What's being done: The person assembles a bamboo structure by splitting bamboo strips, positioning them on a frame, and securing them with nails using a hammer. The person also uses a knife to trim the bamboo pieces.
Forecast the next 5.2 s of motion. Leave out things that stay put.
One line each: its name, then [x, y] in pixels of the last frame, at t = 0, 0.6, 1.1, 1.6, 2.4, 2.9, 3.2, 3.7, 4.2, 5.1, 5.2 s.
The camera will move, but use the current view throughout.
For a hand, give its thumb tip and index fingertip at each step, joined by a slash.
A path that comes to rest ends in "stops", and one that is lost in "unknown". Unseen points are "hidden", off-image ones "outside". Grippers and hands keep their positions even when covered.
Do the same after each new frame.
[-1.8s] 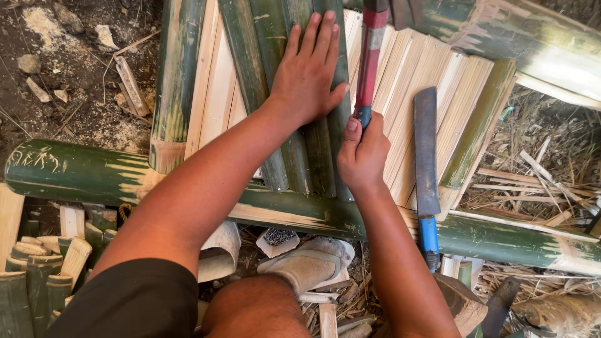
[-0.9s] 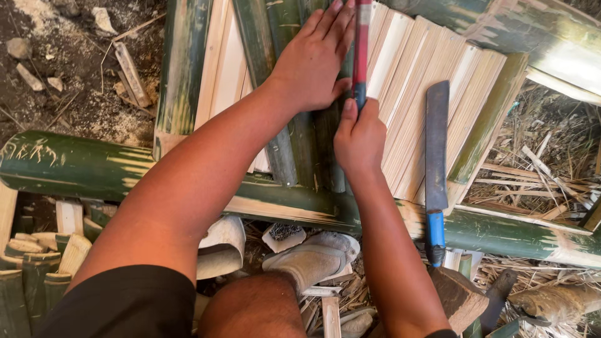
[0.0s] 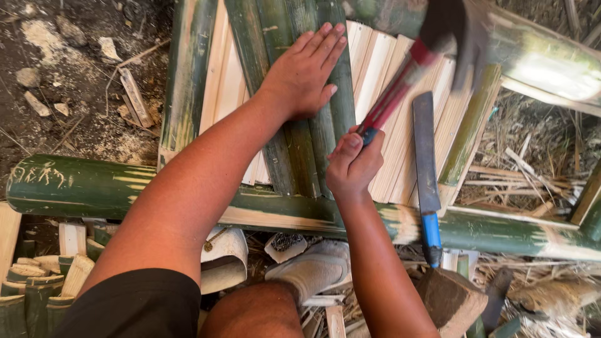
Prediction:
claw hammer with red handle: [404, 79] [352, 60] [396, 76] [316, 59] [359, 84] stops
machete with blue handle: [426, 178] [426, 178] [426, 178] [426, 178] [426, 178] [426, 178] [426, 178] [426, 178] [426, 178] [427, 334] [429, 333]
green bamboo slat: hidden hidden hidden hidden [94, 208] [106, 218] [67, 241] [464, 324] [478, 275] [413, 303] [403, 292]
left hand: [333, 86]/[339, 34] [322, 99]/[336, 61] [316, 102]/[331, 64] [289, 98]/[293, 91] [188, 191]/[191, 182] [147, 194]/[130, 171] [200, 183]/[192, 156] [422, 266]/[467, 272] [472, 213]/[473, 218] [405, 296]/[389, 279] [396, 285]/[379, 271]
right hand: [350, 123]/[351, 120] [339, 119]/[339, 123] [352, 128]/[350, 129] [325, 119]/[334, 125] [211, 257]/[214, 205] [178, 197]/[188, 177] [214, 231]/[220, 194] [410, 313]/[392, 299] [403, 242]/[430, 234] [365, 305]/[364, 299] [366, 303]/[370, 302]

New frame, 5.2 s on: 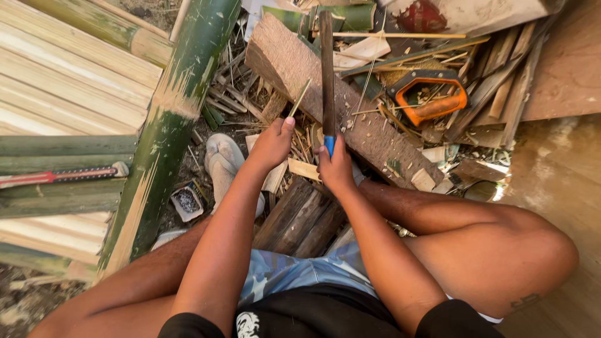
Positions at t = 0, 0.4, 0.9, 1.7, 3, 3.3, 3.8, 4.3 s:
machete with blue handle: [329, 99] [342, 73] [340, 66] [313, 85] [309, 90] [319, 67] [311, 86] [200, 121]
green bamboo slat: [289, 116] [289, 121] [292, 122] [291, 125] [175, 69] [177, 48] [113, 110] [104, 170]
left hand: [290, 118]/[286, 127] [291, 125]/[280, 132] [294, 127]/[280, 130] [292, 128]/[278, 127] [279, 76]/[276, 73] [286, 79]/[269, 70] [198, 52]/[185, 62] [70, 162]/[44, 165]
right hand: [322, 148]/[332, 135] [333, 136]/[338, 121] [332, 132]/[335, 125] [316, 133]/[326, 130] [314, 132]/[322, 131] [319, 131]/[324, 128] [318, 132]/[325, 137] [294, 151]/[294, 151]

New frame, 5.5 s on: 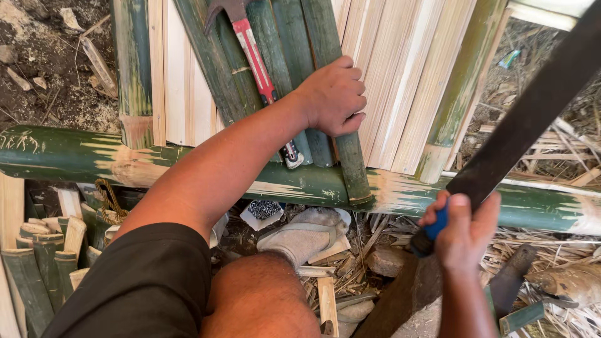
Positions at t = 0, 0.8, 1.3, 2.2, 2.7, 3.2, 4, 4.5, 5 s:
machete with blue handle: [516, 127] [435, 196] [428, 185] [477, 274] [484, 279] outside [527, 311] [491, 274] [488, 249]
green bamboo slat: [336, 89] [349, 111] [345, 110] [430, 210] [431, 245] [422, 243] [442, 251] [415, 242] [412, 95]
left hand: [361, 116]/[346, 107] [359, 111]/[349, 103] [361, 105]/[347, 101] [432, 233]/[435, 206] [421, 258]/[444, 235] [421, 254]/[420, 235] [428, 263]/[430, 240] [422, 256]/[426, 232] [401, 140]/[439, 126]
right hand: [456, 196]/[468, 187] [484, 218]/[497, 217] [482, 211]/[493, 208] [407, 291]/[408, 287] [421, 281]/[426, 283] [461, 324]/[469, 323] [453, 292]/[450, 298] [439, 271]/[432, 273] [419, 273]/[414, 265]

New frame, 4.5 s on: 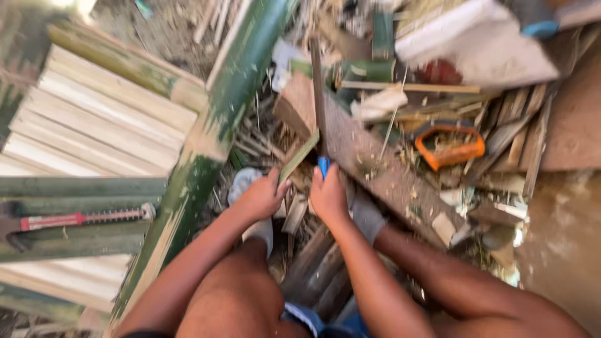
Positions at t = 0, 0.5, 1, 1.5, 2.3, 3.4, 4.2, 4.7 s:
claw hammer with red handle: [66, 221] [66, 221] [66, 221] [66, 221] [66, 221] [132, 225] [144, 178] [155, 179]
machete with blue handle: [320, 122] [275, 128] [242, 147] [229, 153] [212, 147] [162, 167] stops
green bamboo slat: [282, 178] [117, 178] [141, 197] [156, 198] [164, 201] [165, 203] [140, 205] [159, 188]
left hand: [292, 178]/[280, 163] [165, 184]/[155, 156] [155, 203]/[151, 188] [171, 201]/[151, 189] [165, 206]/[149, 194] [266, 280]/[259, 274] [117, 187]/[122, 192] [189, 179]/[157, 169]
right hand: [318, 163]/[325, 167] [311, 185]/[310, 183] [294, 191]/[295, 188] [286, 193]/[288, 190] [267, 157]/[259, 138] [243, 200]/[236, 181] [253, 175]/[247, 154] [263, 179]/[260, 159]

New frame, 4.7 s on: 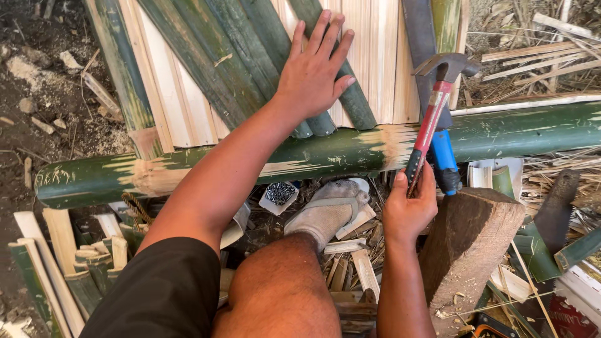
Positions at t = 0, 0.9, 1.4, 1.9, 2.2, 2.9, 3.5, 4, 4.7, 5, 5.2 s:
claw hammer with red handle: [430, 117] [432, 114] [435, 111] [438, 118] [405, 173] [356, 213] [375, 190] [378, 188] [367, 171] [369, 169] [366, 164]
green bamboo slat: [333, 58] [325, 67] [346, 64] [330, 63] [305, 76] [305, 76] [305, 76] [305, 76] [304, 90] stops
left hand: [349, 79]/[345, 32] [322, 83]/[325, 41] [340, 84]/[344, 41] [327, 85]/[327, 39] [287, 197]/[288, 191] [283, 193]/[287, 185] [292, 198]/[299, 188] [337, 127]/[340, 120] [339, 131]/[337, 126] stops
right hand: [402, 175]/[423, 160] [398, 173]/[417, 157] [400, 172]/[417, 156] [401, 179]/[418, 163] [387, 199]/[392, 189] [358, 237]/[361, 217] [381, 212]/[381, 199] [381, 214]/[383, 196] [373, 197]/[376, 190] stops

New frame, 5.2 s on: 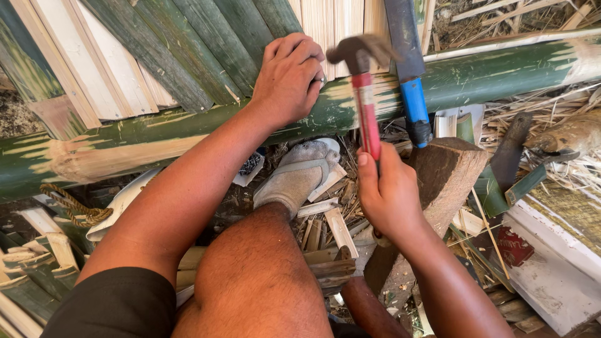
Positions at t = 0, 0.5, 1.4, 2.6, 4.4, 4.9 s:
claw hammer with red handle: [368, 122] [366, 130] [378, 122] [346, 133] outside outside
green bamboo slat: [281, 21] [284, 22] [286, 9] outside stops
left hand: [317, 82]/[315, 79] [292, 70]/[306, 49] [293, 53]/[309, 37] [290, 61]/[297, 35] unknown
right hand: [362, 154]/[366, 150] [363, 158]/[367, 160] [362, 154]/[363, 153] [339, 150]/[344, 148] outside outside

